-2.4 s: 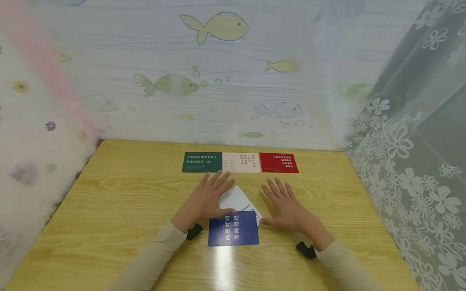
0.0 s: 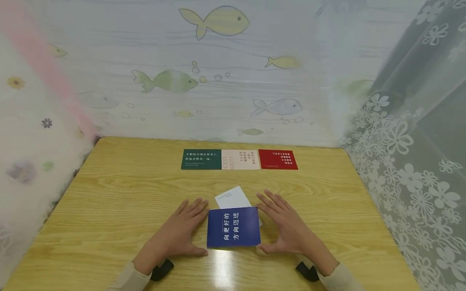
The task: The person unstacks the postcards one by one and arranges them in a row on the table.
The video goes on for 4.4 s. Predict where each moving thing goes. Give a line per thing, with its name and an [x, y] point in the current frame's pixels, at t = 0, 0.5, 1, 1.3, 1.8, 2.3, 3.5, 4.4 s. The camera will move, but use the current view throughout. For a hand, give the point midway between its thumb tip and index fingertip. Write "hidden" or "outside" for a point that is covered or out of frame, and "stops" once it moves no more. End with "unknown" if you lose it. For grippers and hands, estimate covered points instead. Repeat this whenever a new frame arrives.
blue postcard with white text: [234, 227] [235, 224] [241, 223] [247, 222] [260, 216] [275, 211] [303, 187] [313, 170]
left hand: [207, 230] [211, 224] [218, 223] [224, 221] [238, 214] [254, 207] [284, 183] [295, 168]
right hand: [254, 226] [256, 223] [263, 224] [268, 223] [280, 219] [294, 214] [320, 190] [327, 172]

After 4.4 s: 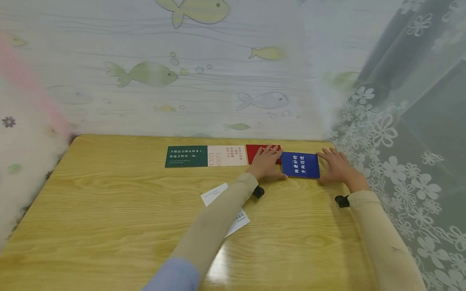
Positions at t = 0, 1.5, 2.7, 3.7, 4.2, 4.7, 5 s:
white postcard with dark text: [225, 210] [225, 210] [225, 210] [223, 217] [221, 224] stops
left hand: [283, 163] [285, 154] [236, 183] [212, 208] [202, 228] [199, 224] [200, 224]
right hand: [315, 167] [317, 156] [267, 186] [235, 226] [235, 224] [243, 223] [242, 224]

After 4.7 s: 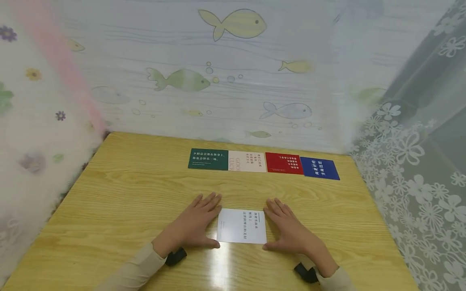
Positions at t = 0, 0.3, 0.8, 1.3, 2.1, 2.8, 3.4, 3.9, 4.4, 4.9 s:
white postcard with dark text: [242, 226] [242, 226] [242, 226] [242, 225] [240, 227] [242, 227] [241, 221] [231, 215] [221, 210] [213, 204]
left hand: [219, 225] [220, 225] [218, 226] [218, 225] [218, 224] [219, 223] [217, 219] [207, 213] [197, 209] [189, 204]
right hand: [261, 227] [261, 229] [260, 229] [259, 228] [259, 230] [257, 229] [257, 222] [251, 216] [241, 210] [233, 205]

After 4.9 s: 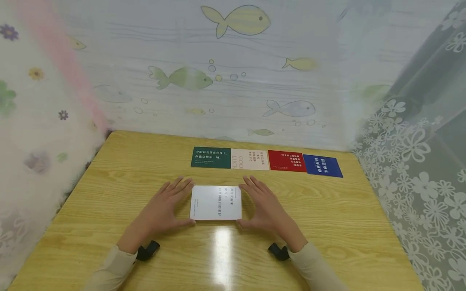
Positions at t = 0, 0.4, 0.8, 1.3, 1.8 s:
white postcard with dark text: [216, 202] [206, 195] [196, 185] [183, 170] [174, 158]
left hand: [192, 203] [184, 195] [174, 185] [162, 171] [154, 159]
right hand: [236, 203] [226, 195] [215, 185] [201, 170] [191, 158]

